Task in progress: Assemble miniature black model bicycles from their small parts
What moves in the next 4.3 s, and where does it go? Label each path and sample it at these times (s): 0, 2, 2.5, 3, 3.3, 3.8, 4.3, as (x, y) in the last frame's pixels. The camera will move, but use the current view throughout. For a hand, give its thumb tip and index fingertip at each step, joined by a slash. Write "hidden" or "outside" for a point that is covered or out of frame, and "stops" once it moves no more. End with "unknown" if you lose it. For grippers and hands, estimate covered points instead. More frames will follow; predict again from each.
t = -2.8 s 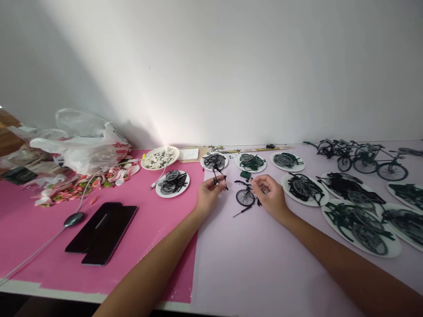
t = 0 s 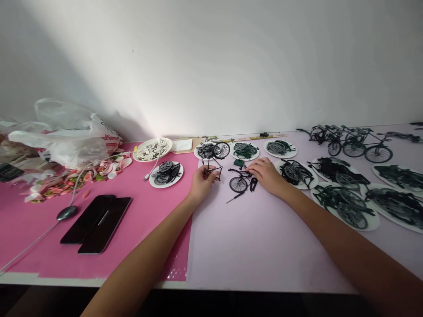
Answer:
black model bicycle frame with rear wheel: (213, 158) (217, 160) (217, 161) (213, 160) (209, 164) (208, 171) (207, 172)
left hand: (220, 170)/(214, 170) (219, 173)/(215, 171) (220, 174)/(217, 173) (215, 172)/(211, 169) (212, 174)/(207, 172) (206, 181)/(205, 180) (201, 177)/(192, 182)

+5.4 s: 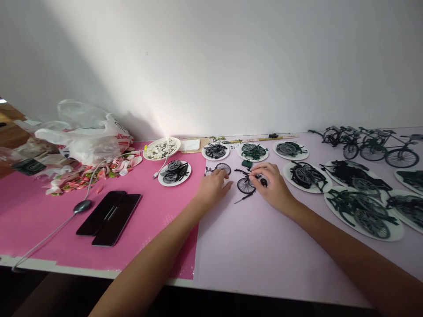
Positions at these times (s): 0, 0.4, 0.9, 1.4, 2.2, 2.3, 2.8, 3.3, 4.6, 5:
left hand: (231, 183)/(228, 180) (244, 183)/(244, 184) (242, 183)/(242, 184) (243, 183)/(242, 184) (241, 182)/(242, 182) (241, 182)/(242, 181) (244, 186)/(249, 184) stops
right hand: (251, 177)/(251, 178) (247, 183)/(248, 183) (254, 184)/(254, 185) (258, 191)/(259, 195) (255, 189)/(255, 191) (254, 187)/(254, 188) (250, 182)/(250, 184) (249, 182)/(249, 186) (250, 183)/(249, 185) (250, 182)/(248, 182)

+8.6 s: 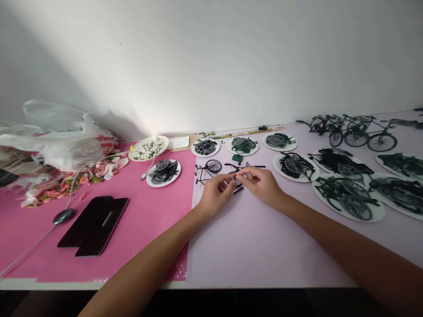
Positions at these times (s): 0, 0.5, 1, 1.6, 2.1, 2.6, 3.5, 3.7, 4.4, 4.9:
left hand: (236, 182)/(239, 178) (235, 182)/(239, 178) (236, 182)/(238, 179) (225, 172)/(224, 170) (217, 170)/(215, 168) (210, 165)/(208, 163) (216, 177)/(217, 181) (216, 178)/(218, 181) (218, 179)/(219, 182) (219, 182)/(222, 181)

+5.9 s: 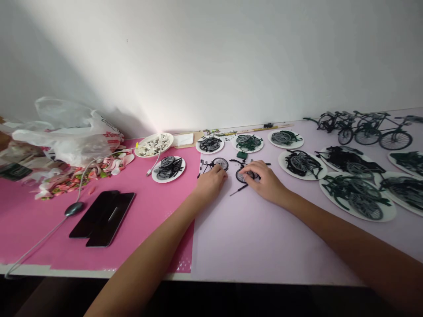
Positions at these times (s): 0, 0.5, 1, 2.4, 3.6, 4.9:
left hand: (224, 177)/(226, 179) (223, 172)/(224, 173) (237, 174)/(237, 177) (243, 178)/(239, 179) (245, 179)/(245, 180) (243, 181)/(244, 178)

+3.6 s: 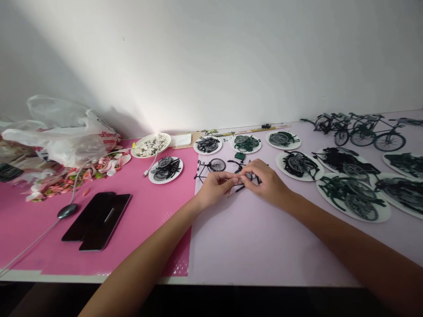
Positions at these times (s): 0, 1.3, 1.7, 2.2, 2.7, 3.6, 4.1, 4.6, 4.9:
model bicycle front wheel with fork and handlebar: (240, 173) (240, 173) (240, 173) (240, 173) (240, 173) (240, 173) (241, 173) (245, 166) (246, 165)
left hand: (243, 180)/(243, 181) (241, 182)/(242, 179) (240, 184)/(243, 178) (239, 183)/(243, 177) (239, 183)/(243, 176) (240, 175)/(237, 178) (233, 171)/(230, 173) stops
right hand: (244, 177)/(241, 179) (242, 176)/(241, 178) (242, 177)/(242, 178) (242, 175)/(243, 176) (243, 175)/(242, 177) (243, 174)/(244, 175) (243, 183)/(237, 175) (248, 169)/(242, 170) (255, 167)/(248, 168)

